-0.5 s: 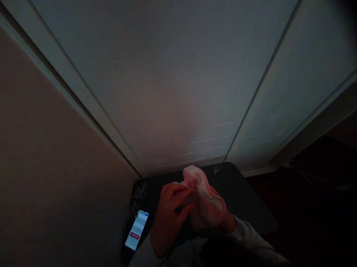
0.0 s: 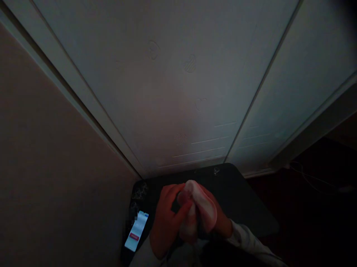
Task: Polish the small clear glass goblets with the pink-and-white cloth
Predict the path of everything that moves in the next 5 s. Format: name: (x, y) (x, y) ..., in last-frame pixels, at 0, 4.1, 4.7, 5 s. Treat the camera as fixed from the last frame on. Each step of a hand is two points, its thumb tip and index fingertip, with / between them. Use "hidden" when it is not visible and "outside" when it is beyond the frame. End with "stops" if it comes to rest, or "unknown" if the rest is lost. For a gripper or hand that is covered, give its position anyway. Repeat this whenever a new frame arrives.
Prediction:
small clear glass goblet: (184, 199) (196, 212) (192, 217) (185, 208)
pink-and-white cloth: (200, 208) hidden (198, 230) (191, 220)
left hand: (186, 200)/(185, 188) (200, 217)/(196, 206) (197, 221)/(197, 208) (186, 210)/(186, 200)

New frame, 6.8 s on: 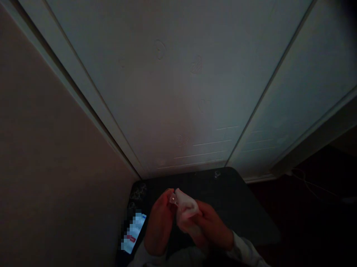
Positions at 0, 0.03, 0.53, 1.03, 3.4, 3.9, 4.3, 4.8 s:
small clear glass goblet: (173, 200) (173, 201) (184, 220) (175, 213) hidden (189, 233) (197, 226) (186, 213)
pink-and-white cloth: (187, 211) (188, 212) (185, 205) (186, 213) hidden (189, 219) (191, 211) (194, 204)
left hand: (169, 193)/(175, 193) (168, 193)/(175, 194) (190, 223)/(190, 211) (180, 216)/(180, 203) unknown
right hand: (186, 214)/(183, 215) (187, 216)/(184, 217) (186, 221)/(184, 224) (184, 221)/(177, 216) unknown

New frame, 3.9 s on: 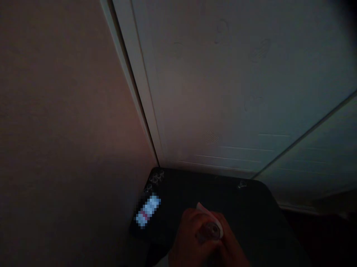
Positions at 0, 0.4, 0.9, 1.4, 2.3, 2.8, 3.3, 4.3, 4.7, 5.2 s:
small clear glass goblet: (210, 231) (221, 227) (208, 210) (201, 199) (203, 206) (204, 203) (203, 213) (212, 223) (216, 224) (212, 222)
pink-and-white cloth: (211, 217) (213, 211) (216, 204) (210, 203) (211, 222) (211, 225) (216, 211) (220, 222) (225, 227) (220, 228)
left hand: (220, 244)/(216, 225) (229, 233)/(229, 221) (213, 220)/(212, 203) (205, 206)/(204, 193) (203, 214)/(205, 197) (205, 209)/(204, 195) (206, 214)/(210, 208) (206, 228)/(209, 214) (211, 231)/(214, 217) (211, 232)/(217, 218)

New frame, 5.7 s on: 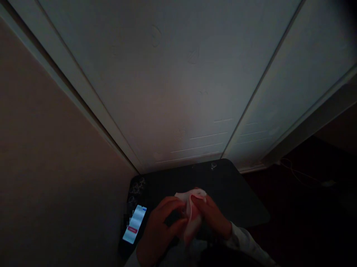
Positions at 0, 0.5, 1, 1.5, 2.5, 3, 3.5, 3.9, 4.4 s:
small clear glass goblet: (184, 211) (178, 209) (185, 206) (186, 207) (185, 219) (179, 214) stops
pink-and-white cloth: (192, 211) (193, 203) (194, 202) (193, 204) (192, 217) (189, 214) stops
left hand: (184, 220)/(187, 209) (178, 214)/(175, 203) (183, 217)/(180, 206) (184, 220)/(185, 208) (189, 229)/(188, 208) (185, 220)/(180, 207) (186, 220)/(186, 211) (184, 218)/(181, 205) (180, 219)/(180, 207)
right hand: (192, 197)/(188, 199) (198, 194)/(193, 193) (190, 208)/(182, 194) (186, 217)/(177, 197) (181, 234)/(179, 227) (181, 224)/(180, 217) (180, 224)/(179, 220) (183, 222)/(180, 216) (182, 223)/(178, 214)

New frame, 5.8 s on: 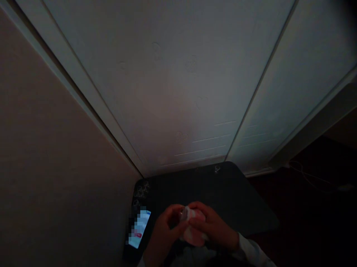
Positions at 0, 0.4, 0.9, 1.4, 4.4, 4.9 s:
pink-and-white cloth: (194, 226) (196, 224) (193, 214) (194, 213) (193, 204) (192, 205)
left hand: (187, 223)/(185, 210) (187, 222)/(187, 210) (188, 217)/(188, 210) (192, 211)/(191, 208) unknown
right hand: (190, 221)/(186, 213) (189, 223)/(184, 213) (188, 223)/(191, 220) (192, 216)/(192, 215) (193, 208)/(188, 209) unknown

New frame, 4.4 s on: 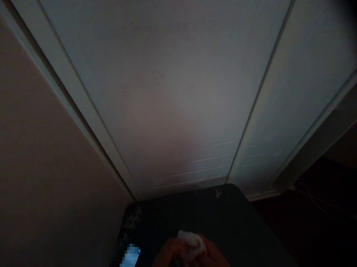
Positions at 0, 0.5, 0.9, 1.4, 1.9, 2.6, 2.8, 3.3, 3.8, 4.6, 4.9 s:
small clear glass goblet: (180, 260) (182, 264) (184, 266) (186, 265) (187, 263) (189, 263) (188, 261) stops
pink-and-white cloth: (192, 244) (191, 244) (191, 245) (190, 243) (196, 260) stops

